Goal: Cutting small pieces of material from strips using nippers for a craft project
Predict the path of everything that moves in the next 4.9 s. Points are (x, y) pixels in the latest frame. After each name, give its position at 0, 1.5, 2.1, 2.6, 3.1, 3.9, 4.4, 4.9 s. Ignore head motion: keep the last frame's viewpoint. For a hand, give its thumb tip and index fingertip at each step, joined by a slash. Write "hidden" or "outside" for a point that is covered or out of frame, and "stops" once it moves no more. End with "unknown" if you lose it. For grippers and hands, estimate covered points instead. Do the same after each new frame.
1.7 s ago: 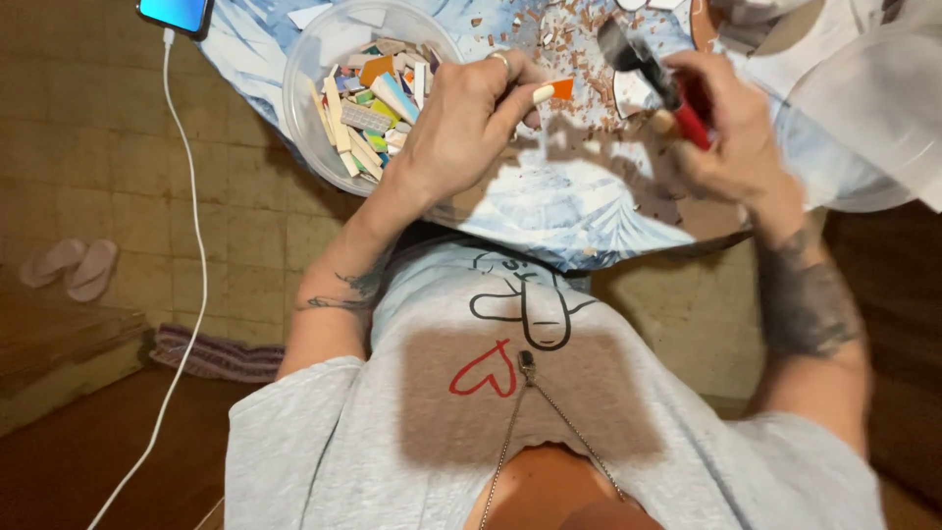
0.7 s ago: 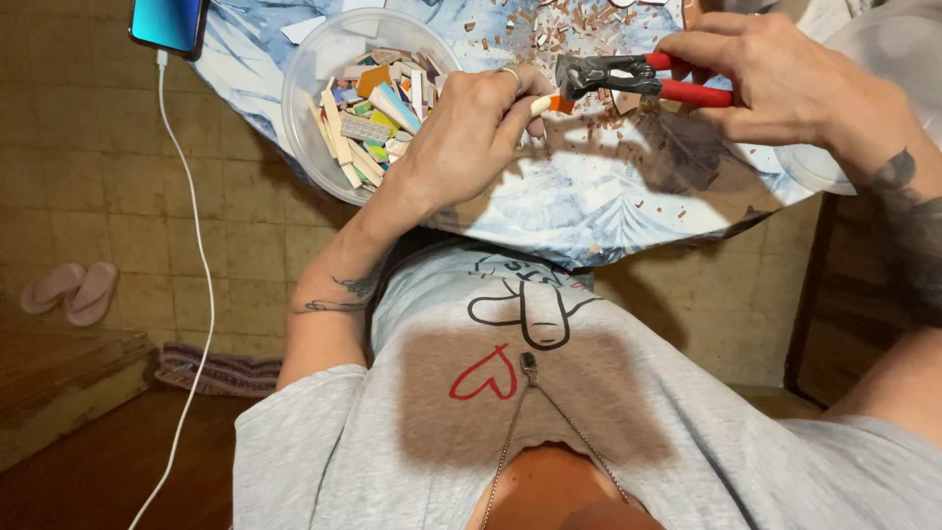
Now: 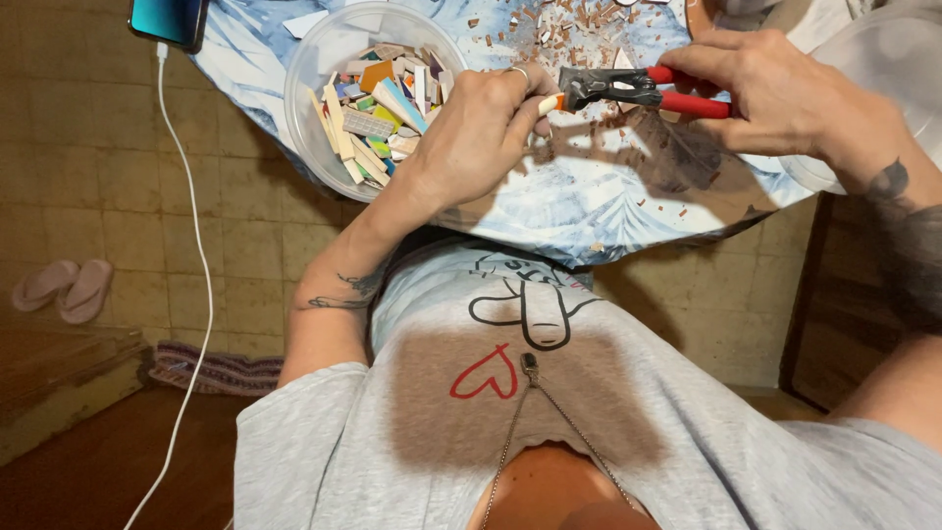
red-handled tile nippers: (639, 88) (691, 111) (750, 115) (748, 74) (706, 82) (708, 82) (795, 107) (782, 92)
small orange tile piece: (559, 102) hidden (640, 101) (652, 136) (634, 68) hidden hidden hidden
left hand: (545, 100)/(549, 108) (352, 116)/(371, 111) (630, 100)/(641, 54) (648, 121)/(633, 151) (627, 69)/(633, 98) (587, 74)/(588, 99) (638, 82)/(657, 67) (644, 81)/(641, 77)
right hand: (679, 115)/(661, 73) (666, 165)/(669, 138) (631, 121)/(686, 109) (660, 149)/(684, 100) (702, 118)/(704, 93) (675, 106)/(686, 81) (736, 120)/(745, 100) (724, 112)/(730, 94)

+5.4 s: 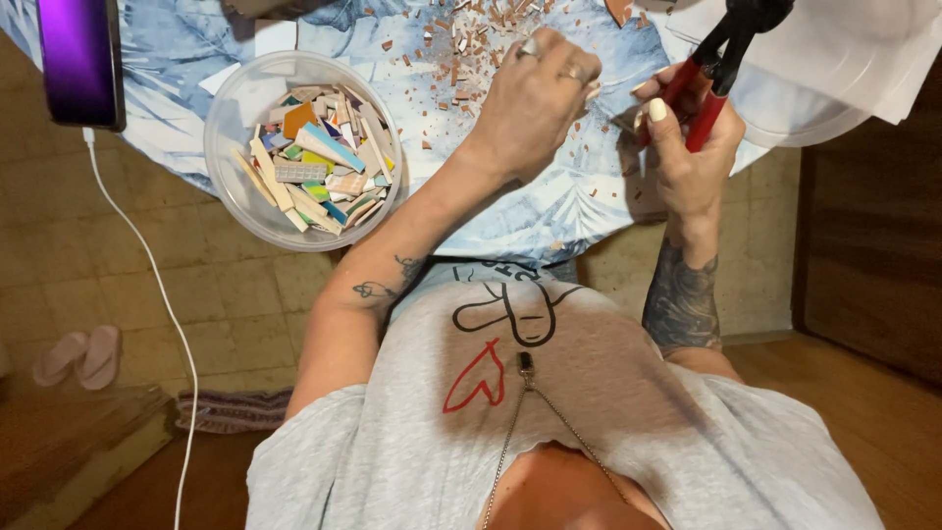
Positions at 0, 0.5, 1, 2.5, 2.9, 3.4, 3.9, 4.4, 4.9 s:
red-handled tile nippers: (712, 68) (631, 88) (592, 96) (599, 109) (606, 115) (609, 117) (615, 116) stops
small orange tile piece: hidden (538, 43) (534, 48) (541, 70) (549, 79) (555, 85) (558, 88) (558, 98) (561, 85)
left hand: (589, 83)/(588, 78) (520, 49)/(528, 35) (521, 54)/(533, 44) (532, 76)/(513, 122) (539, 79)/(536, 105) (545, 83)/(528, 119) (546, 90)/(524, 125) (549, 95)/(538, 114) (548, 90)/(534, 130)
right hand: (655, 102)/(660, 78) (629, 142)/(627, 95) (605, 142)/(606, 84) (612, 146)/(613, 107) (624, 153)/(614, 113) (629, 157)/(618, 115) (632, 143)/(619, 102) (655, 149)/(632, 106) (645, 141)/(628, 100)

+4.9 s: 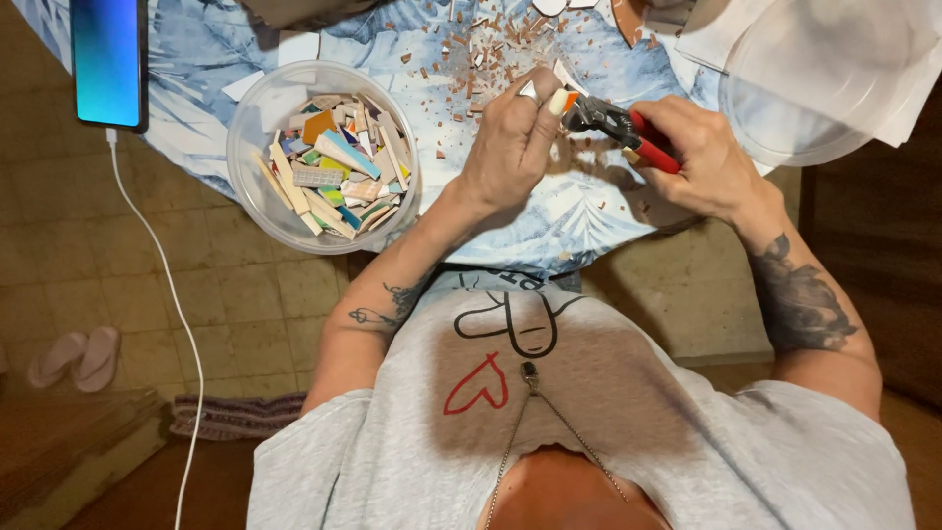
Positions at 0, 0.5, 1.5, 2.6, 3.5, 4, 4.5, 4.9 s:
red-handled tile nippers: (620, 128) (617, 131) (628, 130) (635, 143) (624, 134) (625, 136) stops
small orange tile piece: (568, 102) (567, 100) (567, 116) (574, 137) (577, 110) (577, 113) (578, 115) (574, 126)
left hand: (556, 105)/(541, 144) (556, 100)/(538, 144) (559, 112)/(543, 134) (565, 132)/(552, 149) (565, 113)/(560, 138) (566, 114)/(568, 132) (567, 116)/(558, 141) (567, 127)/(551, 145)
right hand: (648, 157)/(632, 118) (643, 162)/(629, 128) (663, 161)/(643, 113) (680, 164)/(646, 124) (656, 163)/(641, 125) (656, 167)/(641, 131) (656, 163)/(638, 122) (671, 167)/(643, 126)

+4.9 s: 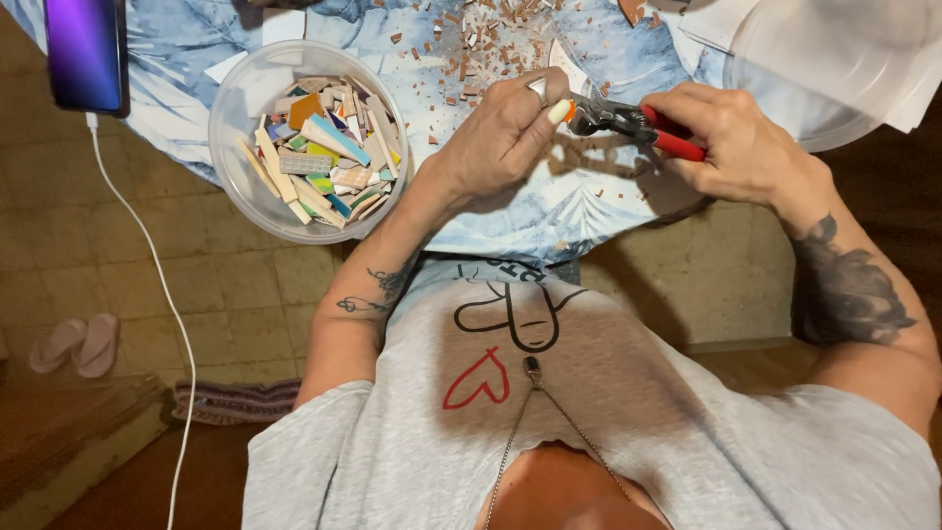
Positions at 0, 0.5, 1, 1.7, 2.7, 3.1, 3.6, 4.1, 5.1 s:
left hand: (561, 112)/(545, 130) (551, 100)/(547, 122) (549, 97)/(542, 120) (546, 103)/(540, 123) (553, 102)/(546, 125) (561, 98)/(555, 123) (560, 97)/(549, 132) (559, 101)/(544, 135) (563, 107)/(563, 128)
right hand: (671, 154)/(643, 110) (654, 149)/(637, 103) (653, 147)/(637, 111) (655, 144)/(634, 97) (669, 142)/(646, 110) (652, 159)/(634, 109) (651, 153)/(636, 107) (656, 149)/(641, 132) (668, 152)/(645, 110)

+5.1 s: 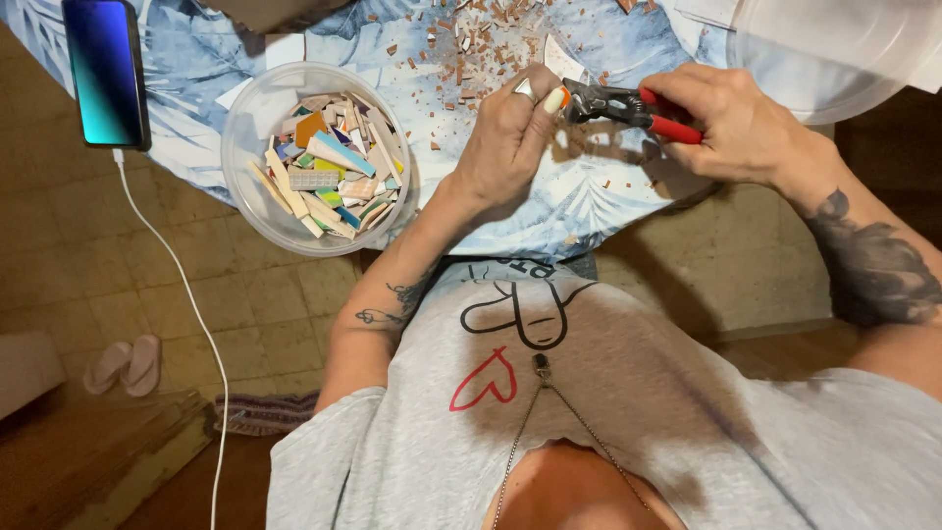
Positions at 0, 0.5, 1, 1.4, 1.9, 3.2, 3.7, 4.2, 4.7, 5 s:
red-handled tile nippers: (629, 109) (637, 112) (639, 113) (638, 114) (640, 119) (636, 117) (636, 118) (612, 122) stops
small orange tile piece: (564, 99) (568, 106) (567, 114) (565, 117) (566, 120) (566, 116) (563, 115) (553, 97) stops
left hand: (554, 102)/(558, 122) (553, 105)/(553, 131) (549, 115)/(543, 137) (550, 115)/(551, 139) (542, 126)/(533, 144) (550, 117)/(551, 140) (551, 110)/(546, 135) (540, 100)/(528, 139) (537, 100)/(537, 142) (538, 101)/(527, 138)
right hand: (671, 136)/(644, 96) (678, 135)/(648, 85) (691, 129)/(653, 84) (689, 131)/(651, 83) (685, 137)/(650, 92) (679, 139)/(643, 94) (678, 131)/(660, 115) (645, 157)/(625, 107) (638, 152)/(623, 119) (634, 154)/(621, 117)

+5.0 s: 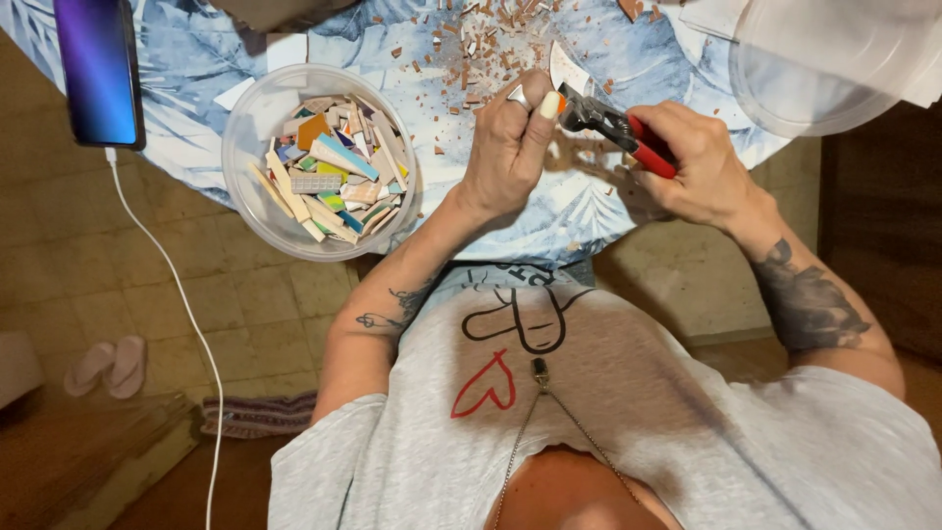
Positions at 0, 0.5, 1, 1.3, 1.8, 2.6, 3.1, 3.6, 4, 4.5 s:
red-handled tile nippers: (617, 130) (616, 120) (612, 123) (613, 123) (634, 116) (668, 111) (650, 91) (620, 117) stops
small orange tile piece: (559, 103) (552, 94) (555, 93) (554, 95) (563, 108) (570, 143) (564, 125) (542, 102) (539, 106) (562, 98)
left hand: (551, 106)/(537, 144) (544, 97)/(554, 116) (541, 95)/(535, 123) (540, 94)/(538, 124) (552, 109)/(544, 149) (556, 138)/(584, 174) (554, 124)/(555, 147) (528, 104)/(532, 118) (531, 106)/(524, 127) (516, 94)/(527, 112)
right hand: (640, 160)/(628, 122) (636, 151)/(627, 112) (633, 162)/(617, 112) (636, 161)/(620, 117) (653, 148)/(636, 113) (583, 149)/(610, 106) (586, 130)/(596, 104) (642, 152)/(628, 109) (639, 142)/(630, 105) (645, 144)/(637, 113)

